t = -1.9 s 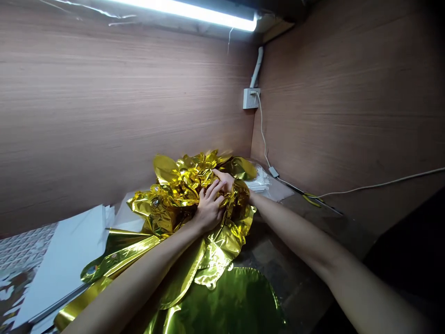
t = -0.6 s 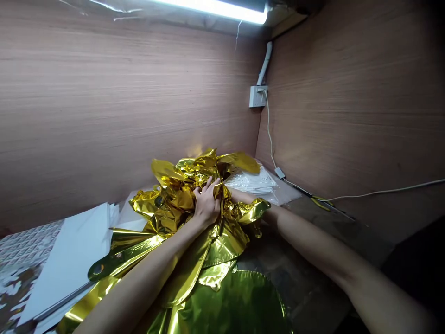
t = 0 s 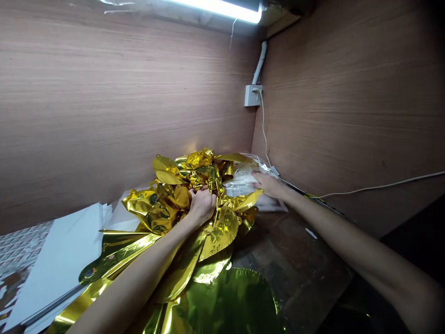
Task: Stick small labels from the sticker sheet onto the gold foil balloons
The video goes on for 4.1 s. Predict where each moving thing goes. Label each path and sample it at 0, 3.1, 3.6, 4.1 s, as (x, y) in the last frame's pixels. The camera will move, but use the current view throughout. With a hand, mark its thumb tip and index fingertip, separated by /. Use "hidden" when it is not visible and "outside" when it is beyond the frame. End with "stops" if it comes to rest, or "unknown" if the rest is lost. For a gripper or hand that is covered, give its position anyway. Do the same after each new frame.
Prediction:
gold foil balloon: hidden hidden (174, 146) (153, 234)
pile of gold foil balloons: (191, 206) (206, 243) stops
stack of clear plastic bags: (249, 180) (259, 181) (259, 179) (259, 177)
right hand: (251, 185)/(249, 178) (245, 171)/(246, 166) unknown

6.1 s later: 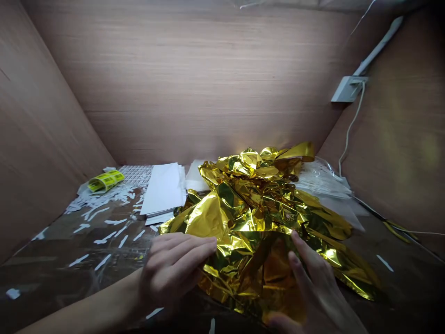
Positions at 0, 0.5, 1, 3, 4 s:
gold foil balloon: (254, 260) (369, 172) (246, 277) (223, 233) (212, 237)
left hand: (203, 262)/(216, 251) (359, 164)/(340, 162) (186, 296)/(201, 294) (177, 238)/(182, 219) (181, 235)/(182, 222)

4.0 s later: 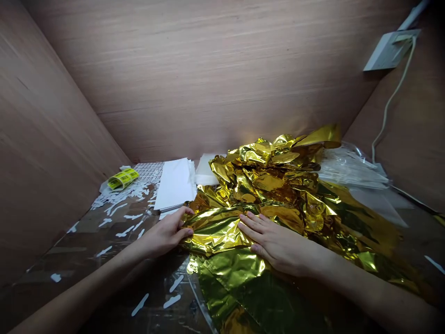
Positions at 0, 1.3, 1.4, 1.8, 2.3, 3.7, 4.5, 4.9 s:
gold foil balloon: (224, 232) (213, 233) (212, 233) (214, 234) (212, 233) (217, 238) (228, 229) (231, 235)
left hand: (192, 230)/(193, 216) (160, 234)/(164, 220) (161, 240)/(166, 221) (167, 239)/(170, 234) (161, 240)/(165, 250) (198, 252)/(214, 248) (192, 221)/(197, 219) (193, 274)/(200, 270)
right hand: (251, 247)/(238, 226) (252, 253)/(237, 230) (252, 253)/(238, 230) (253, 253)/(238, 229) (252, 254)/(238, 230) (253, 253)/(239, 229) (228, 306)/(222, 299) (259, 203)/(253, 204)

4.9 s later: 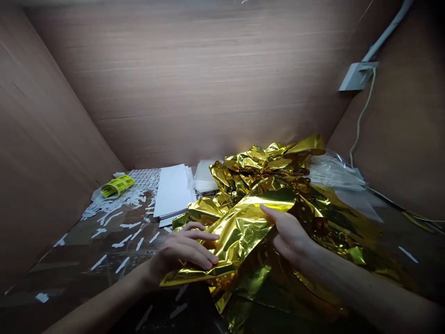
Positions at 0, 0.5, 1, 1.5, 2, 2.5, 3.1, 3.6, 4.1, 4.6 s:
gold foil balloon: (236, 237) (236, 245) (234, 247) (242, 240) (241, 243) (240, 242) (234, 249) (234, 258) (240, 255) (238, 256)
left hand: (204, 277)/(209, 272) (210, 289)/(213, 286) (206, 284)/(208, 284) (204, 282)/(208, 285) (204, 283)/(207, 285) (207, 284)/(206, 286) (201, 284)/(206, 285) (206, 287)/(212, 284) (213, 292)/(237, 268) (237, 275)/(249, 273)
right hand: (260, 205)/(253, 207) (263, 220)/(268, 221) (260, 225)/(249, 214) (271, 208)/(268, 207) (258, 224)/(267, 233) (262, 225)/(266, 232) (268, 233)/(255, 223) (266, 237)/(247, 231) unknown

